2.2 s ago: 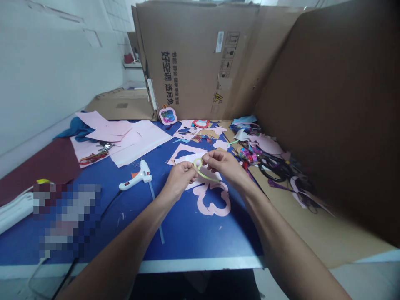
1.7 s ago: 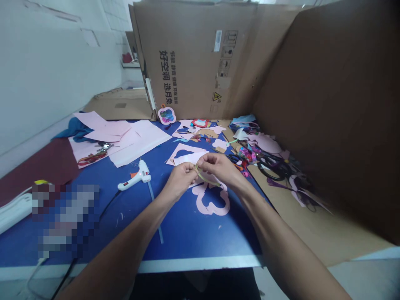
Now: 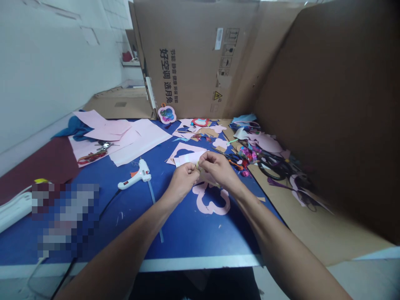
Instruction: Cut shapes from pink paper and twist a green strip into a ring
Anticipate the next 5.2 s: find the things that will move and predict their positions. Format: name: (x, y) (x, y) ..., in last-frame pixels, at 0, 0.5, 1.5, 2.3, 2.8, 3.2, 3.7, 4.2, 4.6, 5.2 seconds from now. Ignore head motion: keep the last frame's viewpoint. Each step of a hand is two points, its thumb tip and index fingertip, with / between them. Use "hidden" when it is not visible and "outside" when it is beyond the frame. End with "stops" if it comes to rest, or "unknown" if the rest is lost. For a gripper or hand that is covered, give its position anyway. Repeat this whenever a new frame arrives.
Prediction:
thin yellow-green strip: (199, 167) (200, 167) (195, 163) (192, 160) (193, 164) (194, 166) (191, 163) stops
large black scissors: (270, 163) (270, 163) (270, 163) (270, 163) (270, 163) (270, 163) (270, 163) (270, 163) (276, 168) (292, 168)
left hand: (199, 174)/(196, 175) (198, 173)/(195, 174) (197, 168)/(194, 171) (194, 165)/(191, 168) (191, 162)/(189, 162) (192, 165)/(191, 166) (188, 162)/(187, 165) stops
right hand: (201, 163)/(203, 166) (201, 156)/(204, 162) (197, 163)/(203, 168) (193, 170)/(197, 172) (196, 172)/(201, 175) (198, 173)/(202, 176) (200, 162)/(204, 168) (266, 159)/(260, 155) (274, 169)/(272, 162) (284, 172)/(279, 163)

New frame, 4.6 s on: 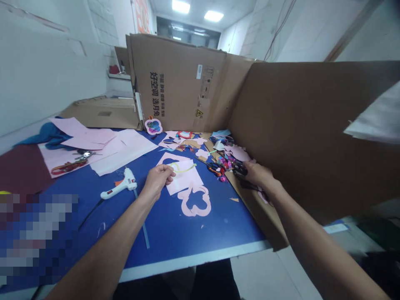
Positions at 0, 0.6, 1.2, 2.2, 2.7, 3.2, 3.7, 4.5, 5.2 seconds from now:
thin yellow-green strip: (177, 169) (176, 169) (170, 162) (172, 163) (173, 163) (174, 165) (177, 167) (178, 172) (179, 171)
large black scissors: (244, 172) (249, 170) (229, 171) (179, 196) (181, 194) (183, 194) (218, 184) (227, 185) (227, 185)
right hand: (245, 175)/(244, 170) (250, 176)/(247, 169) (223, 176)/(222, 171) (182, 192)/(187, 193) (182, 191)/(187, 193) (182, 191)/(187, 196) (210, 184)/(213, 177) (180, 171)/(182, 175) (181, 171)/(183, 175)

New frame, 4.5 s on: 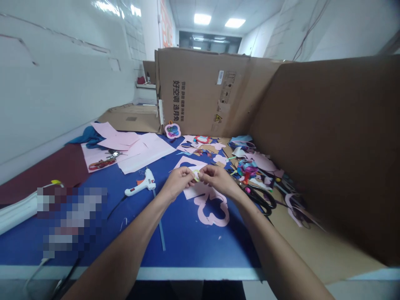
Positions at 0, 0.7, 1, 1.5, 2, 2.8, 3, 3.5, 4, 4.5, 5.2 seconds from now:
thin yellow-green strip: (196, 175) (197, 174) (195, 175) (197, 176) (199, 180) (201, 178) (200, 179) (200, 179) (202, 177) (205, 175) (199, 171)

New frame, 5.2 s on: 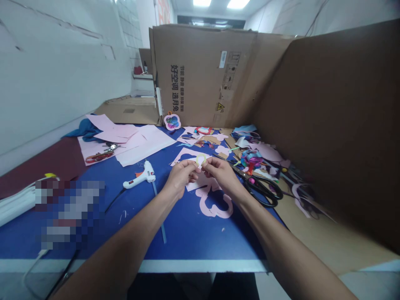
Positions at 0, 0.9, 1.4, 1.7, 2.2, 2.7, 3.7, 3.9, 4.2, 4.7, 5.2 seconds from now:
thin yellow-green strip: (200, 162) (200, 162) (200, 162) (204, 165) stops
left hand: (198, 166)/(198, 168) (200, 166)/(199, 170) (200, 169)/(198, 171) (203, 170)/(201, 173) (204, 176)/(201, 175) (200, 174)/(199, 174) (203, 174)/(202, 173) (202, 171)/(203, 171) stops
right hand: (201, 163)/(204, 168) (199, 165)/(202, 170) (198, 165)/(201, 170) (199, 165)/(202, 170) (201, 164)/(203, 169) (208, 157)/(209, 164) (206, 161)/(210, 166) (207, 161)/(210, 166) (206, 162)/(210, 166) (204, 164)/(209, 169) (203, 165)/(207, 170)

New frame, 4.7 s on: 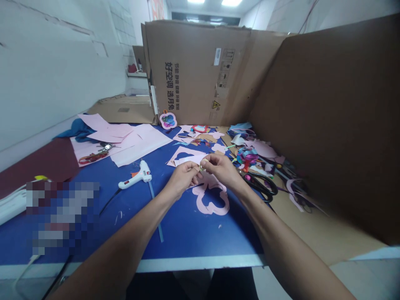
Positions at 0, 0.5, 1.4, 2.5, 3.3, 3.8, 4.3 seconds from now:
thin yellow-green strip: (202, 167) (201, 166) (199, 167) (198, 167) (197, 168) (196, 169) (233, 175)
left hand: (201, 169)/(199, 172) (200, 169)/(199, 172) (199, 168)/(196, 170) (197, 170)/(195, 171) (199, 169)/(194, 171) (196, 170)/(194, 170) (183, 160)/(182, 157)
right hand: (200, 162)/(205, 167) (199, 163)/(203, 168) (198, 162)/(201, 167) (197, 164)/(201, 168) (195, 165)/(199, 170) (195, 164)/(200, 168) (231, 175)/(233, 178)

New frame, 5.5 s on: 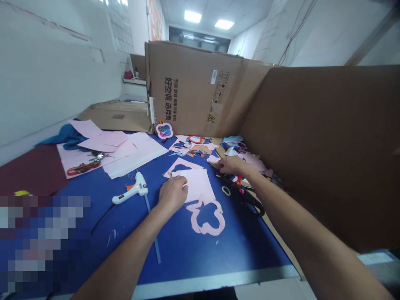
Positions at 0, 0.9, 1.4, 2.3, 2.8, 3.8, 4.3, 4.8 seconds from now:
pink paper sheet: (194, 184) (194, 184) (196, 184) (215, 162) stops
pink paper sheet: hidden hidden hidden (197, 183) (196, 184) (199, 166) (196, 171) (197, 172)
slim pen: hidden (220, 157) (210, 167) (210, 169) (210, 170) (218, 160) (220, 161) (203, 187)
left hand: (184, 186)/(188, 186) (188, 192)/(192, 186) (184, 192)/(194, 187) (184, 184)/(183, 174) (185, 185)/(183, 176) (188, 178)/(189, 171) (201, 205)/(197, 201) (193, 197)/(194, 199)
right hand: (224, 172)/(222, 171) (215, 159)/(215, 167) (207, 174)/(210, 173) unknown

